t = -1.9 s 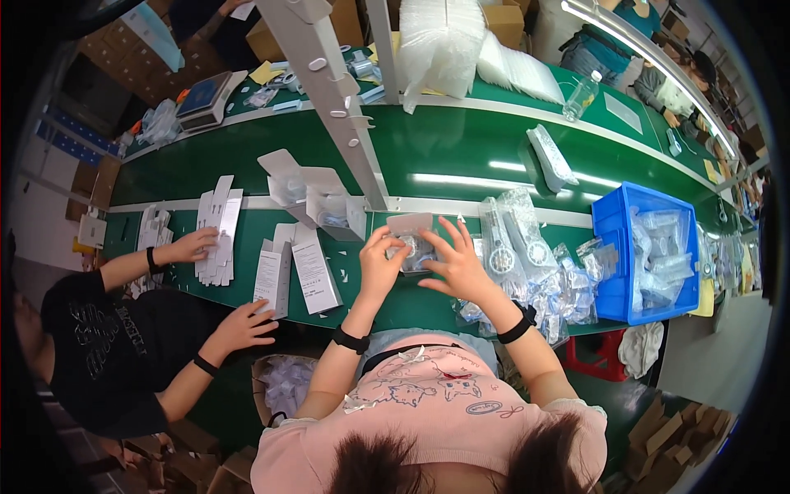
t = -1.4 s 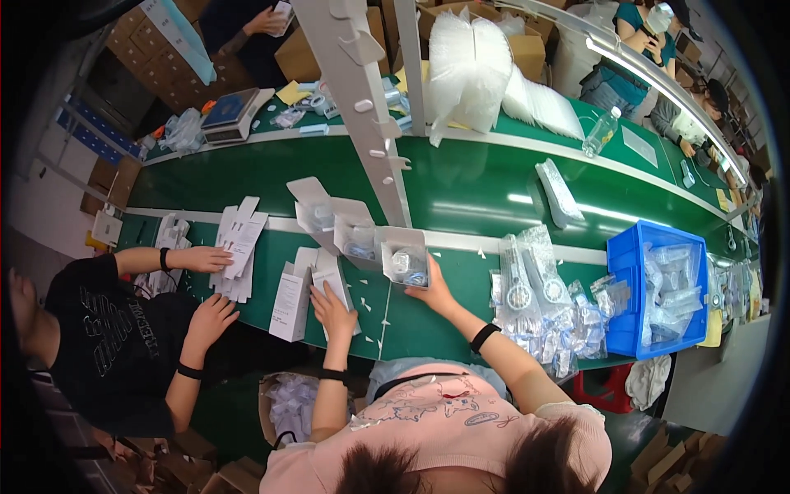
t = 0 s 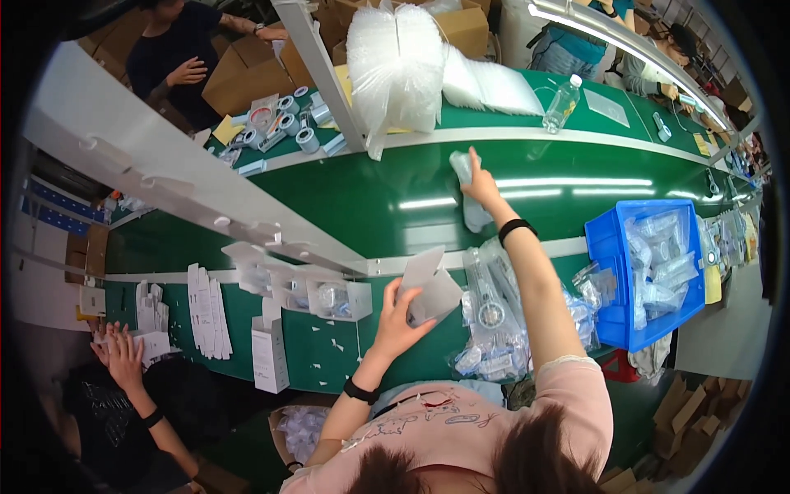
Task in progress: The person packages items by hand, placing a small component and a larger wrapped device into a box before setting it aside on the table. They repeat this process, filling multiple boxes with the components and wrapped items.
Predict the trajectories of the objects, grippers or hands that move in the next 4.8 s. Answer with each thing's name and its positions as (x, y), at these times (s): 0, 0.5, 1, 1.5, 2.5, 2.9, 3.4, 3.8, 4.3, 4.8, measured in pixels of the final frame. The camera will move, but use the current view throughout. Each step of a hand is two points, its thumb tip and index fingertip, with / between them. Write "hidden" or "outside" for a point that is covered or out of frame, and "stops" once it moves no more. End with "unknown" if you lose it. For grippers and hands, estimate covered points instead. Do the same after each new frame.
white cardboard box: (430, 290) (402, 292) (382, 320) (389, 334) (394, 333) (392, 331) (394, 330) (396, 325) (403, 323) (372, 267)
white cardboard box: (268, 352) (268, 352) (268, 352) (268, 352) (268, 352) (268, 352) (268, 352) (268, 352) (313, 369) (306, 376)
bubble-wrapped handheld fan: (470, 191) (430, 299) (386, 330) (388, 338) (394, 340) (393, 338) (391, 337) (395, 331) (401, 328) (371, 273)
small clear accessory packet: hidden hidden hidden (522, 377) (459, 337) (395, 351) (405, 338) (410, 333) (416, 326) (384, 282)
left hand: (431, 322)/(417, 288) (423, 324)/(392, 309) (395, 342)/(358, 324) (430, 375)/(439, 372) (390, 348)/(380, 341) (384, 341)/(377, 341) (379, 335)/(373, 336) (347, 338)/(337, 332) (324, 378)/(283, 369) (345, 396)/(296, 403)
right hand: (468, 191)/(472, 159) (422, 304)/(448, 274) (623, 335)/(617, 308) (519, 378)/(526, 380) (467, 336)/(463, 309) (407, 361)/(401, 359) (403, 377)/(408, 353) (387, 365)/(407, 344) (410, 345)/(415, 294) (371, 300)/(389, 255)

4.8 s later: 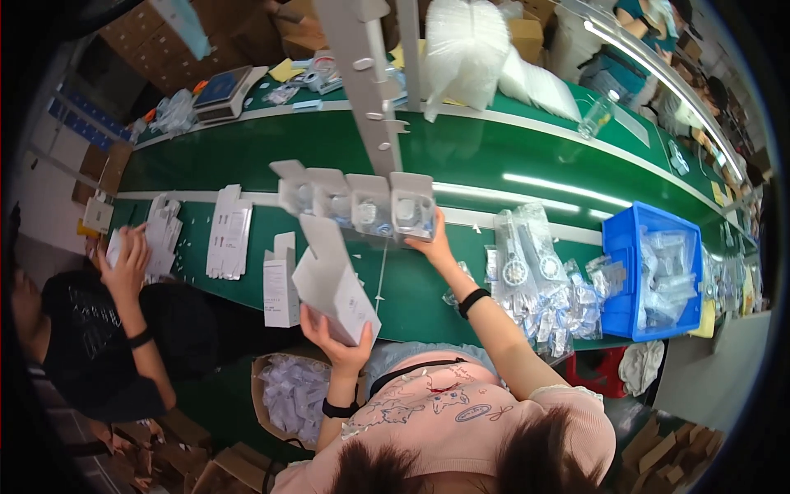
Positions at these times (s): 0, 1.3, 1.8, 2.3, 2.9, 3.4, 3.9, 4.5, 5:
white cardboard box: (333, 290) (444, 257) (426, 280) (422, 276) (421, 282) (363, 253) stops
white cardboard box: (280, 285) (280, 285) (280, 285) (280, 285) (342, 307) (362, 356) (492, 274) (457, 252) (413, 251)
bubble-wrapped handheld fan: (510, 252) (512, 238) (424, 286) (418, 281) (420, 286) (360, 258) stops
bubble-wrapped handheld fan: (539, 247) (539, 247) (539, 247) (539, 247) (539, 247) (539, 247) (539, 247) (553, 231) (455, 253)
small clear accessory packet: (457, 287) (457, 287) (458, 289) (431, 283) (434, 288) (369, 265) hidden hidden hidden
left hand: (366, 322)/(319, 313) (447, 288)/(431, 261) (423, 302)/(407, 281) (410, 285)/(404, 280) (356, 321)/(349, 286) (348, 395)/(333, 342) (482, 327)/(476, 270) (461, 286)/(439, 256) (437, 289)/(401, 272)
right hand: (404, 240)/(429, 202) (530, 234)/(558, 221) (459, 287)/(467, 265) (447, 297)/(450, 281) (432, 308)/(442, 262) (374, 286)/(387, 247) (501, 276)/(476, 263) (548, 215)/(564, 187) (456, 276)/(473, 246)

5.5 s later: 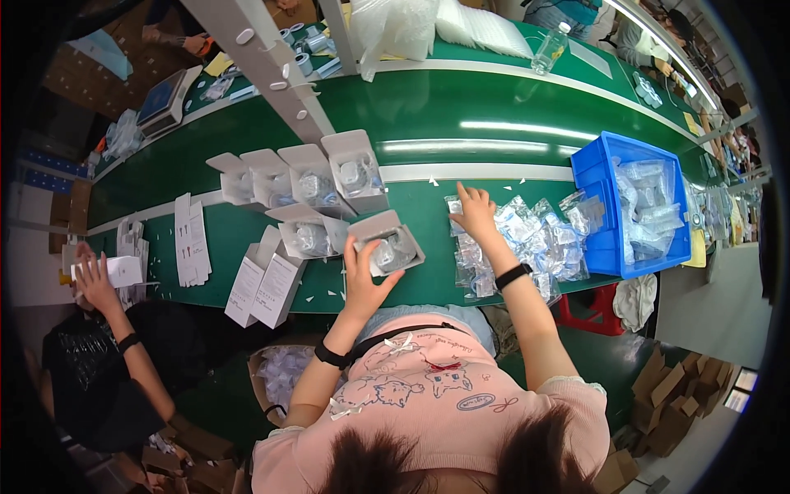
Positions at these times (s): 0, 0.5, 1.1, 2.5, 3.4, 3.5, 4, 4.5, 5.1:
white cardboard box: (386, 243) (387, 237) (379, 242) (387, 242) (345, 226) stops
white cardboard box: (278, 287) (278, 287) (278, 287) (255, 322) (526, 223) (529, 207) (451, 204) (428, 213) (432, 230)
bubble-wrapped handheld fan: (389, 251) (387, 243) (377, 248) (382, 246) (344, 228) stops
bubble-wrapped handheld fan: hidden hidden hidden hidden (637, 174) (632, 175) (640, 161) (509, 186) (449, 235)
small clear accessory packet: (460, 212) (431, 216) (395, 247) (403, 252) hidden hidden hidden hidden hidden
left hand: (397, 269)/(375, 248) (387, 252)/(378, 247) (376, 250)/(371, 245) (271, 350)/(225, 332) (521, 278)/(503, 199) (526, 261)/(507, 192) (464, 236)/(437, 207) (460, 240)/(421, 224) (436, 257)/(414, 232)
right hand: (454, 208)/(458, 188) (452, 225)/(458, 219) (415, 263)/(405, 253) (402, 267)/(411, 218) (574, 214)/(562, 191) (607, 189)/(608, 172) (630, 168)/(647, 150) (465, 208)/(507, 175) (519, 214)/(521, 207)

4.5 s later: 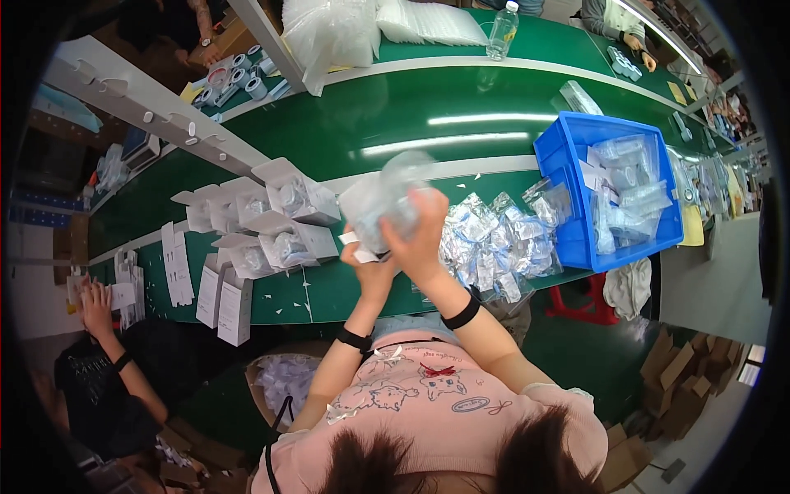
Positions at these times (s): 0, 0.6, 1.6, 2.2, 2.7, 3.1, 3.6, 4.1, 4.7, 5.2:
white cardboard box: (367, 222) (365, 241) (359, 239) (362, 235) (360, 236) (354, 238) (339, 243) (344, 246) (345, 245) (372, 234)
white cardboard box: (233, 309) (233, 309) (233, 309) (233, 309) (233, 309) (233, 309) (233, 309) (233, 309) (233, 309) (249, 310)
bubble-wrapped handheld fan: (395, 198) (367, 248) (353, 244) (358, 240) (357, 241) (346, 245) (331, 249) (336, 249) (342, 248) (373, 238)
small clear accessory packet: hidden (477, 213) (365, 266) (372, 284) (371, 271) (365, 248) (367, 247) (370, 253) (374, 253) (395, 245)
left hand: (406, 245)/(362, 233) (379, 265)/(350, 243) (352, 238)/(349, 234) (353, 237)/(352, 233) (353, 236)/(352, 232) (351, 241)/(350, 234) (341, 272)/(342, 261) (356, 257)/(359, 248) (356, 262)/(353, 244) (266, 317)/(243, 293)
right hand: (387, 217)/(424, 179) (483, 209)/(485, 201) (380, 277)/(377, 257) (387, 298)/(369, 261) (393, 273)/(380, 260) (389, 266)/(373, 262) (386, 257)/(378, 254) (394, 260)/(381, 254) (393, 272)/(390, 258) (385, 265)/(390, 236)

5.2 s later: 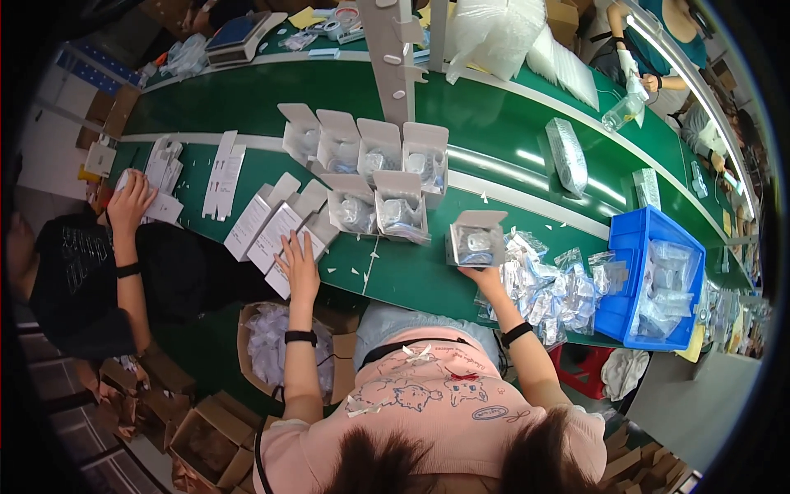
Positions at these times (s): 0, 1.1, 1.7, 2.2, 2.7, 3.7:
white cardboard box: (476, 240) (405, 211) stops
white cardboard box: (300, 256) (550, 219) (497, 199) (480, 197) (484, 223) (497, 217)
bubble-wrapped handheld fan: (476, 243) (403, 213) stops
bubble-wrapped handheld fan: (567, 156) (567, 156) (560, 151) (476, 214) (471, 252) (498, 227)
small clear accessory packet: hidden hidden hidden hidden (533, 259) (517, 252)
left hand: (313, 270)/(303, 236) (524, 274)/(522, 204) (487, 243)/(475, 201) (476, 240)/(465, 213) (470, 228)/(469, 223) (488, 246)/(490, 224)
right hand: (459, 270)/(471, 245) (561, 224)/(535, 204) (566, 149)/(589, 137) (500, 239)/(523, 216) (532, 260)/(537, 248) (530, 249)/(517, 241)

